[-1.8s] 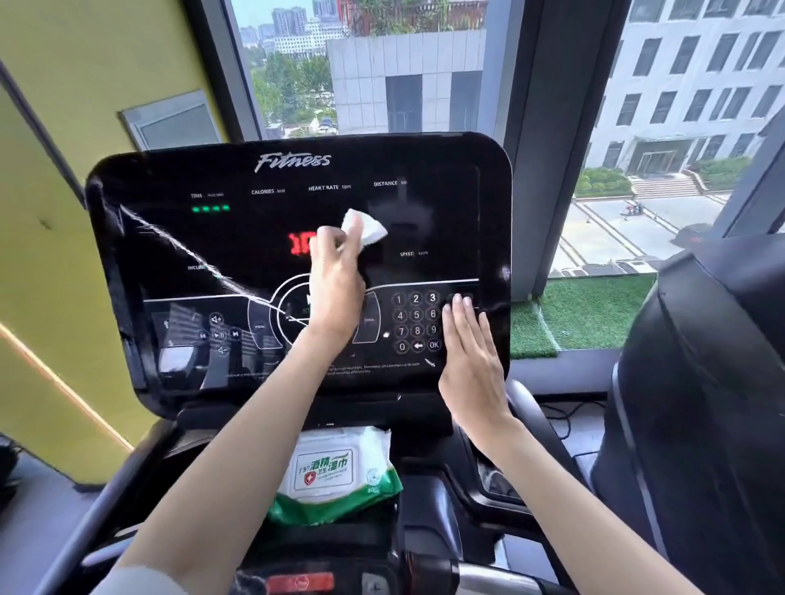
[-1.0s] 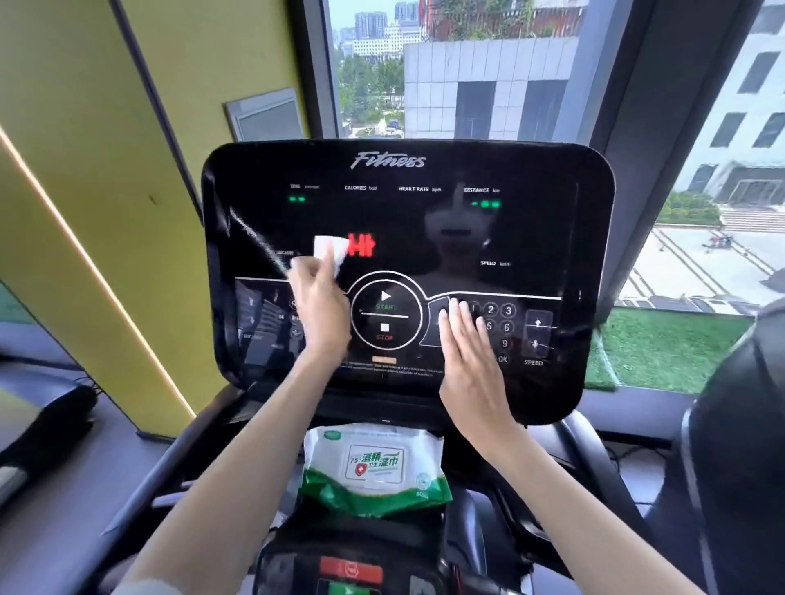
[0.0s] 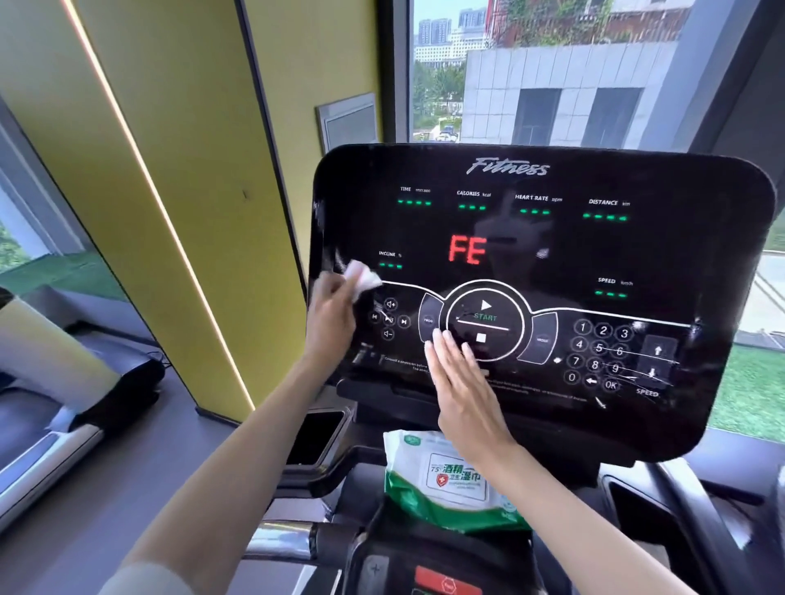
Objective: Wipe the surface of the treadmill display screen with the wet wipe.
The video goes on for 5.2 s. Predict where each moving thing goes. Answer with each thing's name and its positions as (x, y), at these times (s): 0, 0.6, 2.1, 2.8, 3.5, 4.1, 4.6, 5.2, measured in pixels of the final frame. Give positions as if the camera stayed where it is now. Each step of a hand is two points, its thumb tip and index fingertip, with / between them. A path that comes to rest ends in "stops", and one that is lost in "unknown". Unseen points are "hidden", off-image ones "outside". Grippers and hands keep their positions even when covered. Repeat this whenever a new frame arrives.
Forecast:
white wet wipe: (363, 280) (379, 318) (351, 293) (399, 331) (431, 324) (455, 324) (454, 325) (413, 345)
left hand: (338, 300)/(355, 267) (342, 336)/(375, 305) (333, 312)/(347, 296) (375, 344)/(395, 334) (400, 338)/(421, 326) (418, 339)/(446, 323) (418, 339)/(451, 326) (386, 356)/(407, 350)
right hand: (473, 390)/(438, 338) (466, 396)/(435, 351) (461, 397)/(434, 351) (471, 403)/(444, 355) (496, 428)/(465, 377) (477, 437)/(462, 382) (486, 438)/(462, 382) (490, 430)/(463, 379)

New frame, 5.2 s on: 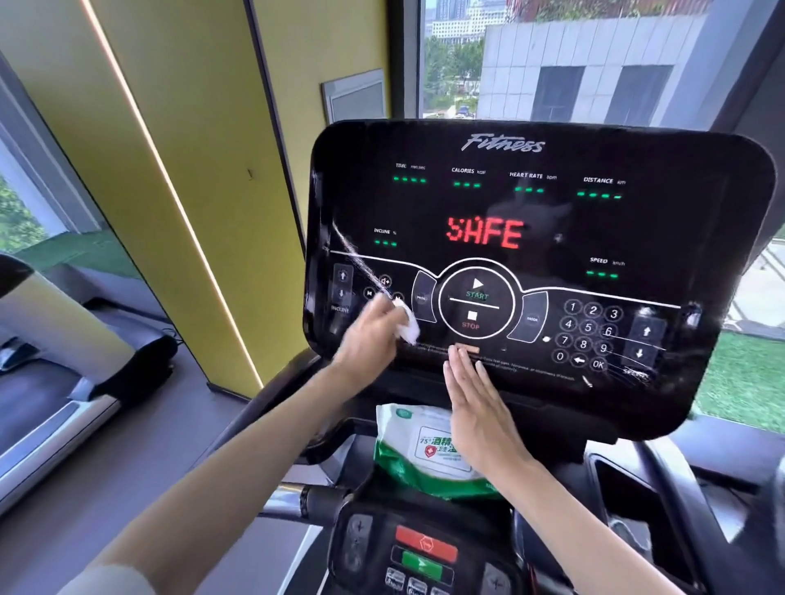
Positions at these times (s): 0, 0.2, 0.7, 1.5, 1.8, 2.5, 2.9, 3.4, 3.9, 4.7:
white wet wipe: (406, 321) (362, 302) (405, 328) (413, 325) (451, 339) (519, 363) (523, 365) (526, 353) (553, 336) (560, 291)
left hand: (380, 332)/(400, 326) (344, 318)/(354, 305) (388, 343)/(396, 331) (403, 338)/(406, 330) (444, 344)/(443, 346) (491, 376)/(512, 370) (504, 363)/(514, 366) (496, 361)/(522, 357) (546, 355)/(542, 344) (532, 305)/(565, 294)
right hand: (477, 404)/(453, 355) (474, 404)/(453, 355) (466, 410)/(453, 360) (525, 413)/(530, 378) (525, 418)/(531, 382) (525, 427)/(530, 388) (521, 426)/(530, 385) (522, 426)/(531, 387) (543, 428)/(543, 400) (544, 428)/(543, 398)

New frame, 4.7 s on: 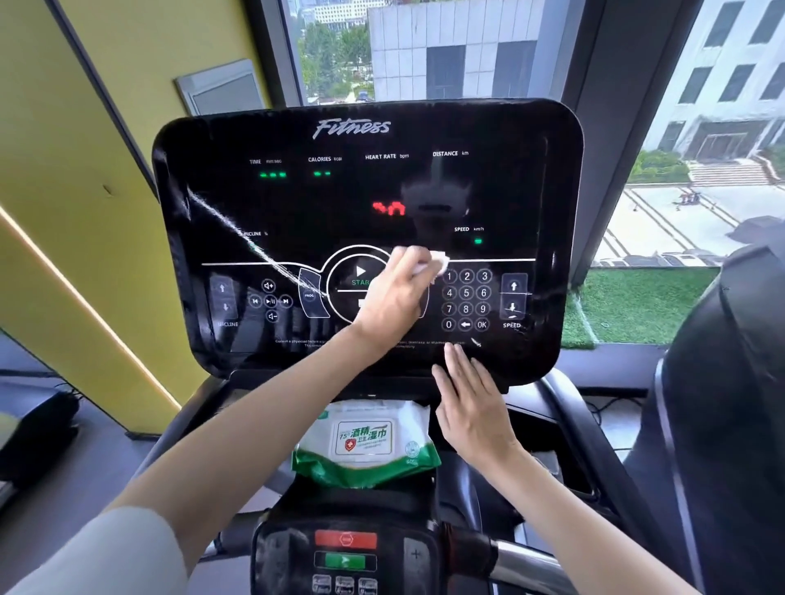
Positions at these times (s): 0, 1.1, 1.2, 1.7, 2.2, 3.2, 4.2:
white wet wipe: (434, 264) (459, 245) (482, 313) (488, 268) (506, 290) (458, 327) (443, 354)
left hand: (412, 283)/(439, 266) (432, 266)/(466, 248) (446, 308)/(486, 308) (450, 276)/(485, 266) (471, 294)/(502, 295) (427, 316)/(457, 322) (415, 342)/(446, 346)
right hand: (447, 395)/(444, 367) (496, 405)/(483, 360) (497, 405)/(483, 361) (497, 409)/(485, 362) (483, 423)/(482, 370) (494, 400)/(482, 369) (496, 393)/(482, 366)

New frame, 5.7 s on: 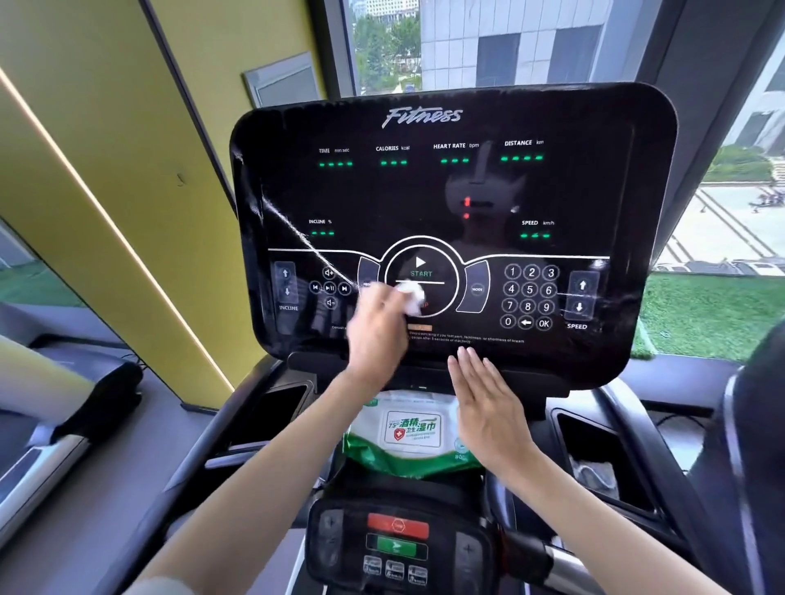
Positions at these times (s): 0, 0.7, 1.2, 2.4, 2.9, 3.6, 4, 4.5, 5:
white wet wipe: (411, 297) (419, 313) (420, 301) (394, 299) (403, 297) (413, 320) (419, 316) (434, 302) (424, 312)
left hand: (388, 312)/(411, 299) (419, 316)/(413, 298) (392, 273)/(400, 292) (404, 316)/(401, 281) (406, 311)/(399, 283) (425, 310)/(424, 279) (413, 294)/(419, 289) (411, 290)/(375, 256) (416, 311)/(417, 289)
right hand: (470, 393)/(460, 358) (459, 337)/(451, 305) (423, 304)/(435, 263) (395, 322)/(407, 315) (424, 294)/(428, 296) (422, 286)/(414, 298) (436, 289)/(427, 292) (447, 247)/(440, 256) (408, 308)/(414, 288)

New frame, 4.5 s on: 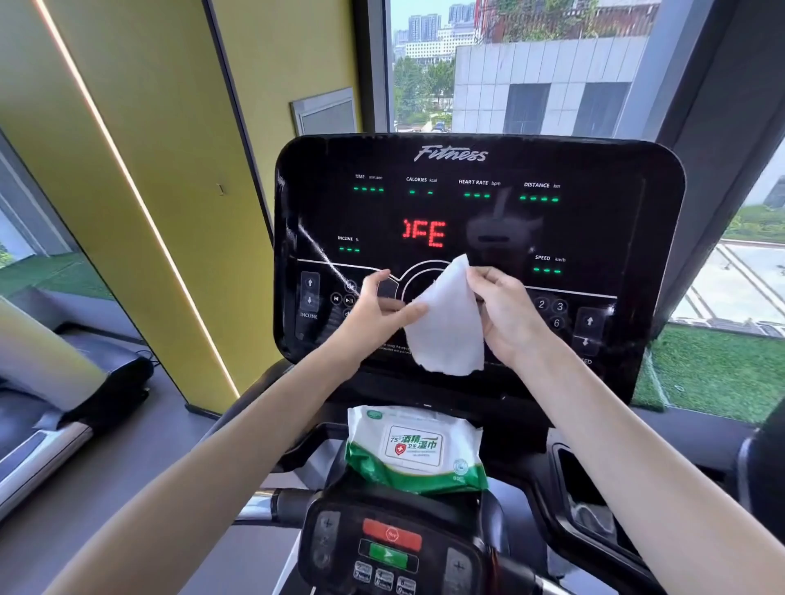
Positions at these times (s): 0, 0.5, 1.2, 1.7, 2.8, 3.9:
white wet wipe: (446, 321) (437, 330) (352, 254) (466, 266) (353, 299) (492, 254)
left hand: (426, 308)/(395, 274) (429, 328)/(432, 308) (351, 256)/(353, 249) (443, 297)/(463, 274) (348, 320)/(350, 301) (479, 276)/(485, 258)
right hand: (463, 272)/(456, 280) (422, 324)/(429, 307) (462, 287)/(451, 273) (505, 343)/(507, 289) (503, 383)/(515, 335) (584, 388)/(600, 338)

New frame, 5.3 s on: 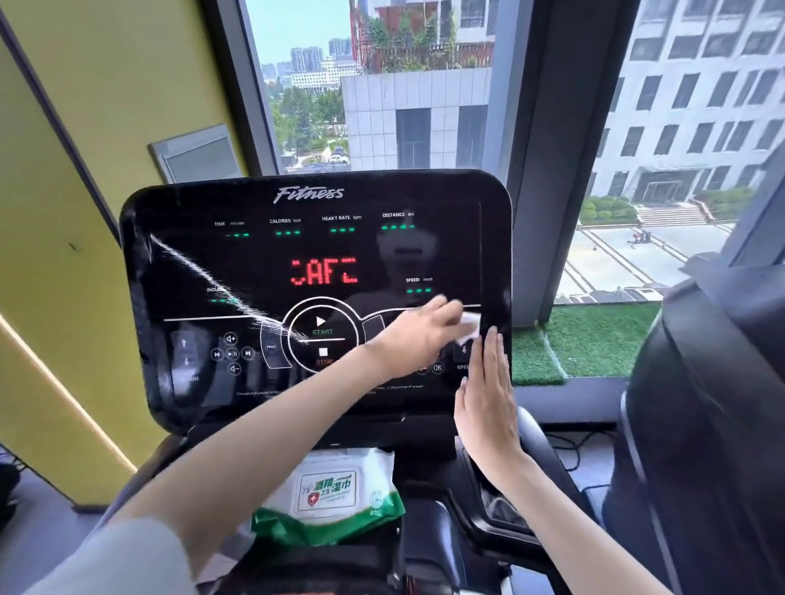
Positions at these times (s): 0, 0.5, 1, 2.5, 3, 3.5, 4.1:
white wet wipe: (467, 325) (477, 318) (267, 236) (241, 349) (245, 338) (376, 356) (384, 333)
left hand: (428, 336)/(461, 328) (444, 327)/(469, 319) (263, 263)/(271, 231) (241, 379)/(236, 360) (243, 358)/(237, 336) (353, 365)/(371, 349) (366, 336)/(383, 328)
right hand: (470, 386)/(483, 339) (489, 411)/(494, 360) (419, 396)/(418, 339) (385, 414)/(378, 370) (447, 436)/(436, 401) (453, 405)/(439, 382) (442, 429)/(438, 398)

